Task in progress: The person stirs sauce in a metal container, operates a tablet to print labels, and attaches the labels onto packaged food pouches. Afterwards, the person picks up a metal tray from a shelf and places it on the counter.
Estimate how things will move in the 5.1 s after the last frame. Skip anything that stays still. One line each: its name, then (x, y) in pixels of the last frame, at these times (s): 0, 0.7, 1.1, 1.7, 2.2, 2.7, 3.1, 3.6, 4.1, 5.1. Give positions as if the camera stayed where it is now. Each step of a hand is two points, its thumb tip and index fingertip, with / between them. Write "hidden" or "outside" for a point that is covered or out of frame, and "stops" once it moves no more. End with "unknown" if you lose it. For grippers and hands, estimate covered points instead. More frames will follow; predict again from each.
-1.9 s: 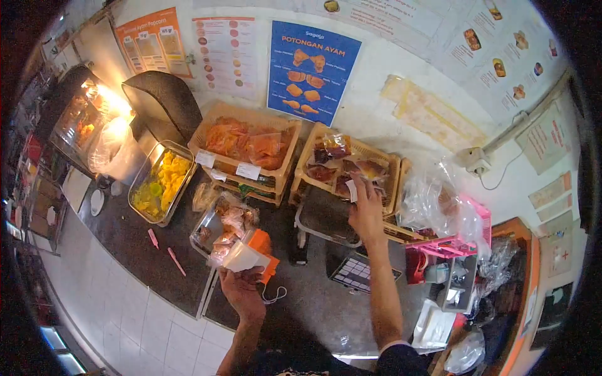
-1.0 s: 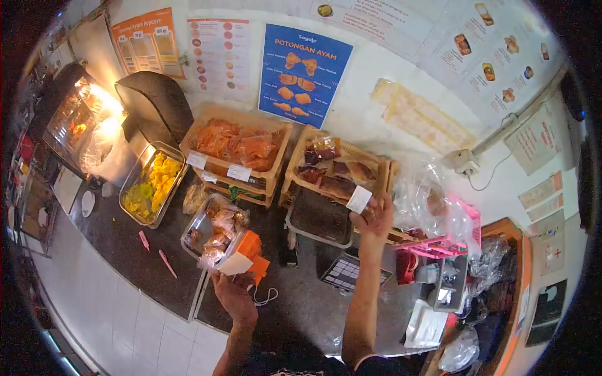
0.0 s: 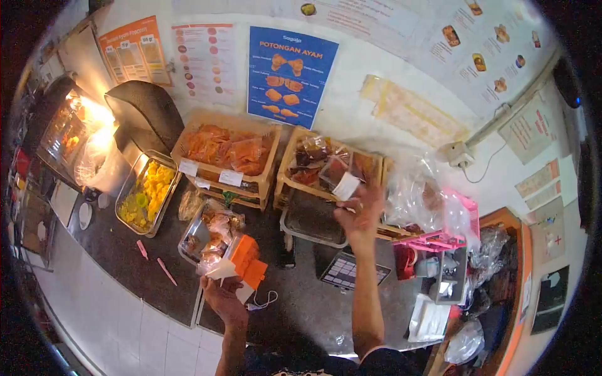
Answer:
white label backing strip: (223, 271) (223, 264) (257, 187) (290, 173) (292, 174) (291, 174) (291, 174) (294, 173) (287, 248) (341, 353)
small white printed label: (346, 186) (312, 192) (309, 191) (305, 192) stops
left hand: (211, 277)/(214, 272) (213, 272)/(216, 266) (251, 199)/(253, 183) (280, 178)/(279, 175) (283, 180)/(282, 177) (284, 180)/(283, 177) (284, 180)/(283, 179) (282, 178)/(283, 178) (278, 270)/(284, 261) (322, 356)/(321, 348)
right hand: (344, 208)/(376, 178) (311, 219)/(328, 199) (296, 214)/(315, 199) (288, 214)/(309, 200) (295, 216)/(308, 204) (316, 204)/(315, 193) (313, 199)/(312, 188) (313, 203)/(314, 188) (338, 268)/(338, 252) (359, 333)/(354, 333)

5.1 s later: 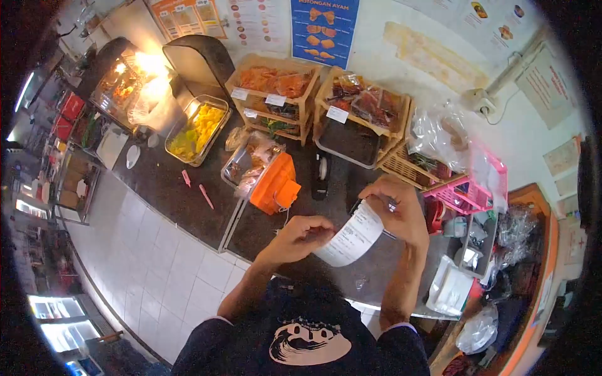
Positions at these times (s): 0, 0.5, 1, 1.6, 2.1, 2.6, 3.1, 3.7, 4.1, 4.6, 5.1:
white label backing strip: (350, 236) (332, 235) (327, 238) (321, 241) (291, 255) (236, 224) (216, 230) (217, 232) (214, 237) (241, 194) (287, 219)
small white printed label: hidden hidden (333, 222) (348, 224) (288, 191) (247, 138) (247, 112) (243, 112) (248, 113) stops
left hand: (332, 242)/(333, 235) (332, 229)/(333, 220) (329, 234)/(332, 220) (315, 244)/(318, 221) (283, 242)/(291, 199) (230, 219)/(229, 189) (207, 223)/(206, 205) (208, 225)/(206, 206) (204, 231)/(201, 210) (237, 201)/(222, 179) (290, 227)/(269, 194)
right hand: (368, 208)/(364, 203) (343, 221)/(349, 207) (344, 226)/(348, 211) (361, 212)/(365, 206) (301, 203)/(297, 191) (253, 135)/(257, 129) (248, 112)/(256, 106) (245, 109)/(256, 105) (253, 109)/(266, 108) (254, 183)/(262, 168) (299, 213)/(305, 195)

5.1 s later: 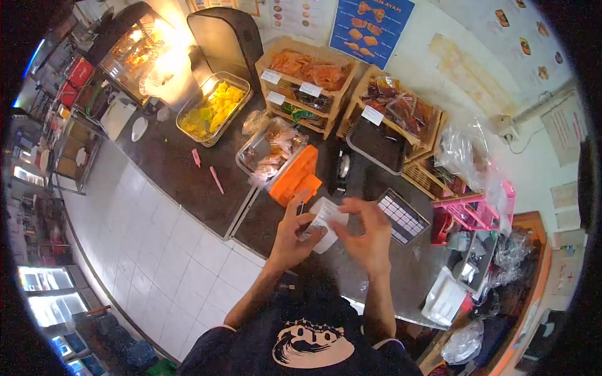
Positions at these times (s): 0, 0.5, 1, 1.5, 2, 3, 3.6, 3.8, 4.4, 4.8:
white label backing strip: (325, 224) (326, 239) (326, 264) (311, 226) (272, 146) (272, 108) (267, 93) stops
small white printed label: hidden (332, 229) (330, 190) (308, 173) (313, 89) (279, 73) (271, 77) stops
left hand: (324, 231)/(306, 193) (325, 241)/(312, 198) (322, 263)/(329, 210) (307, 226)/(307, 180) (277, 127)/(285, 122) (271, 84)/(270, 82) (262, 70)/(258, 73) (264, 69)/(260, 73) (267, 68)/(255, 68) (260, 74)/(249, 75)
right hand: (341, 220)/(351, 202) (339, 228)/(342, 214) (348, 198)/(351, 187) (327, 171)/(331, 157) (322, 88)/(328, 82) (288, 72)/(294, 68) (279, 73)/(290, 67) (279, 70)/(288, 66) (276, 68)/(288, 62) (288, 71)/(300, 70)

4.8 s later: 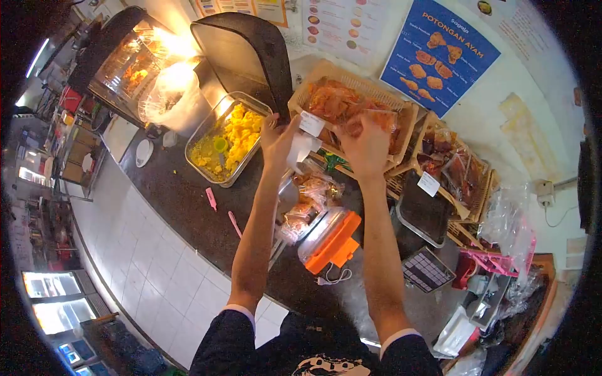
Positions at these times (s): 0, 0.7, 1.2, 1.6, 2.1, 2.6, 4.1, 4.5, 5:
white label backing strip: (302, 149) (352, 275) (351, 330) (358, 323) (361, 335) (356, 249) (348, 197) (332, 238) (348, 360)
small white printed label: hidden hidden (353, 308) (375, 297) (361, 278) (357, 184) (363, 150) stops
left hand: (294, 121)/(279, 117) (337, 292)/(323, 260) (350, 320)/(342, 296) (350, 325)/(347, 297) (359, 333)/(347, 274) (358, 241)/(361, 191) (355, 172)/(358, 138) (325, 258)/(322, 227) (344, 368)/(349, 349)
right hand: (339, 130)/(355, 128) (378, 271)/(389, 245) (366, 322)/(377, 313) (387, 296)/(394, 285) (370, 294)/(375, 287) (373, 184)/(385, 168) (382, 149)/(398, 141) (399, 271)/(408, 262) (397, 300)/(417, 288)

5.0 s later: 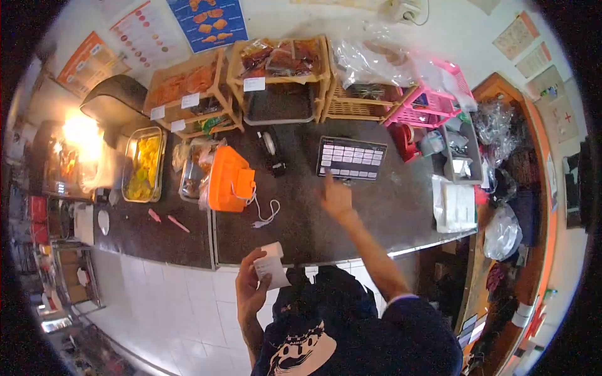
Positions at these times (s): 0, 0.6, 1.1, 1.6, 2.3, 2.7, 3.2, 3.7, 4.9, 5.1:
white label backing strip: (271, 266) (295, 312) (294, 306) (253, 320) (128, 356) (104, 360) (93, 360) (89, 357) (88, 369) (91, 371)
small white printed label: hidden hidden hidden hidden hidden hidden hidden (84, 357) (88, 370) (91, 372)
left hand: (275, 278)/(260, 252) (295, 319)/(277, 303) (294, 315)/(277, 297) (258, 325)/(238, 310) (127, 359)/(129, 356) (107, 361)/(108, 359) (95, 360)/(95, 360) (90, 360)/(90, 359) (88, 371)/(89, 371) (91, 372)/(92, 373)
right hand: (315, 194)/(327, 170) (320, 170)/(332, 145) (312, 194)/(317, 177) (246, 311)/(237, 299) (122, 352)/(117, 346) (101, 360)/(100, 360) (91, 360)/(91, 361) (81, 357)/(81, 358) unknown

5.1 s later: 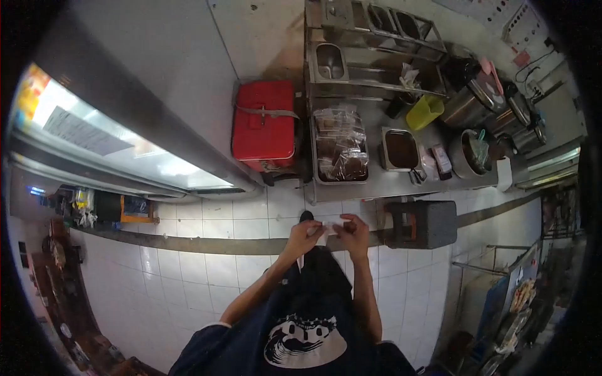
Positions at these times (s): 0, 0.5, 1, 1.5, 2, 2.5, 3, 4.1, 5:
white label backing strip: (301, 258) (309, 215) (314, 210) (314, 210) (313, 209) (314, 204) (315, 203) (258, 230) (251, 228)
small white printed label: (327, 230) (327, 186) (325, 188) (326, 188) (326, 186) (323, 184) (327, 184) (324, 197) (324, 197)
metal tray of sauce pouches: (340, 144) (340, 144) (340, 144) (340, 144) (340, 144) (340, 144) (340, 144) (339, 157) (341, 102)
left hand: (323, 230)/(321, 224) (322, 187)/(322, 187) (322, 183)/(323, 186) (319, 180)/(320, 181) (320, 178)/(319, 182) (320, 176)/(320, 179) (322, 175)/(319, 180) (244, 217)/(247, 214) (243, 218)/(245, 222)
right hand: (335, 225)/(341, 218) (333, 183)/(341, 177) (331, 179)/(340, 171) (331, 177)/(346, 171) (333, 175)/(346, 174) (331, 177)/(331, 174) (338, 180)/(337, 175) (365, 188)/(364, 188) (359, 130)/(365, 131)

